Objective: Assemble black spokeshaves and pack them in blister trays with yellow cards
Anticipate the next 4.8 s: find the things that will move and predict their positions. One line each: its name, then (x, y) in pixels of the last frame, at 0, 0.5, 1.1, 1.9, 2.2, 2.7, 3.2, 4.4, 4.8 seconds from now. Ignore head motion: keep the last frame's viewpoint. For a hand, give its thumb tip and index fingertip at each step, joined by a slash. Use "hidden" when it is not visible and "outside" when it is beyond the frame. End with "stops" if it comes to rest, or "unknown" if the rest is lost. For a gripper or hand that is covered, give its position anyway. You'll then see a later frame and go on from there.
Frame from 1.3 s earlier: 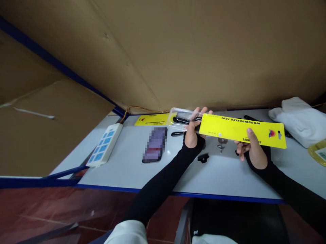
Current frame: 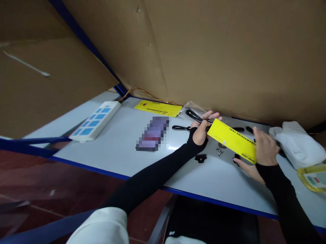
yellow backing card: (235, 141) (260, 158) (264, 162) stops
assembled black spokeshave: (205, 123) (202, 122) (214, 132) (222, 136) (222, 135) (219, 136) (219, 136) (222, 139) (222, 138)
clear plastic blister tray: (202, 120) (200, 119) (213, 130) (221, 136) (219, 134) (219, 134) (218, 134) (222, 139) (222, 138)
left hand: (212, 122)/(212, 113) (202, 117)/(203, 106) (215, 128)/(218, 118) (223, 128)/(226, 122) (224, 129)/(222, 124) (221, 135)/(224, 122) (219, 137)/(226, 123) (226, 138)/(230, 126) (226, 137)/(229, 126)
right hand: (238, 155)/(249, 134) (263, 173)/(259, 150) (222, 145)/(220, 142) (221, 143)/(228, 140) (224, 141)/(230, 139) (220, 142)/(220, 142) (223, 145)/(222, 140) (227, 141)/(228, 145) (229, 140)/(231, 143)

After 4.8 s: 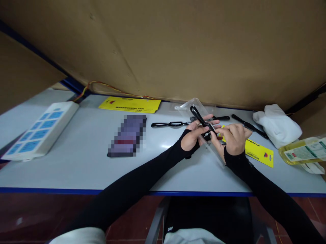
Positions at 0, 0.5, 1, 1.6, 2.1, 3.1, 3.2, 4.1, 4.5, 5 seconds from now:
assembled black spokeshave: (206, 130) (207, 131) (210, 125) (215, 123) (207, 128) (206, 132) (206, 132) (231, 121) (230, 120) (217, 126)
clear plastic blister tray: (206, 130) (206, 131) (204, 130) (201, 128) (205, 127) (205, 131) (205, 131) (203, 119) (225, 123) (214, 135)
left hand: (210, 128)/(213, 116) (212, 127)/(213, 118) (206, 121)/(212, 114) (199, 115)/(209, 116) (207, 133)/(213, 117) (211, 127)/(212, 119) (210, 127)/(212, 120) (194, 111)/(196, 105) (206, 156)/(219, 121) (213, 134)/(213, 123)
right hand: (214, 131)/(216, 133) (212, 131)/(215, 133) (216, 130)/(217, 129) (221, 127)/(221, 122) (212, 131)/(213, 129) (212, 132)/(214, 135) (213, 132)/(214, 134) (230, 123)/(241, 110) (232, 121)/(234, 113) (220, 131)/(219, 121)

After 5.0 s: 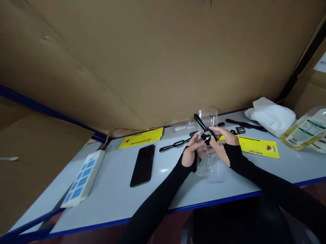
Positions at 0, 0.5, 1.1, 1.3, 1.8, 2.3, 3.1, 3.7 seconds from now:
assembled black spokeshave: (208, 134) (204, 142) (203, 141) (205, 141) (206, 143) (204, 145) (202, 144) (201, 144)
clear plastic blister tray: (208, 143) (199, 142) (202, 142) (204, 143) (206, 145) (204, 146) (200, 143) (199, 145)
left hand: (206, 142)/(205, 132) (200, 136)/(198, 133) (202, 136)/(201, 132) (203, 136)/(202, 132) (204, 138)/(202, 132) (206, 139)/(199, 135) (202, 136)/(198, 136) (201, 136)/(198, 134)
right hand: (212, 138)/(209, 129) (206, 141)/(204, 137) (207, 136)/(206, 137) (206, 136)/(211, 138) (208, 147)/(209, 134) (203, 148)/(209, 140) (207, 141)/(207, 143) (206, 141)/(206, 140)

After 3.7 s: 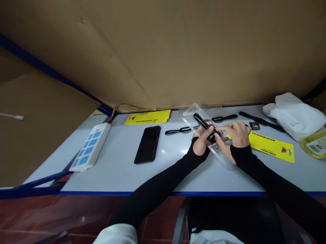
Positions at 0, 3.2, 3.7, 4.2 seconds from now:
assembled black spokeshave: (212, 134) (215, 141) (210, 145) (206, 150)
clear plastic blister tray: (210, 136) (210, 135) (207, 140) (205, 145)
right hand: (218, 133)/(219, 131) (214, 142)/(214, 139) unknown

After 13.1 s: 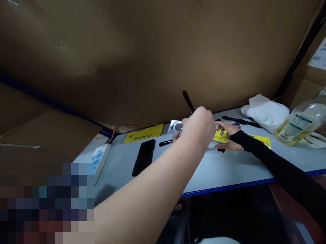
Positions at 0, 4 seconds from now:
assembled black spokeshave: (193, 112) (191, 133)
clear plastic blister tray: (183, 129) (189, 133)
left hand: (212, 128)/(213, 127) (191, 126)/(192, 127)
right hand: (214, 145)/(212, 123) (235, 137)/(240, 133)

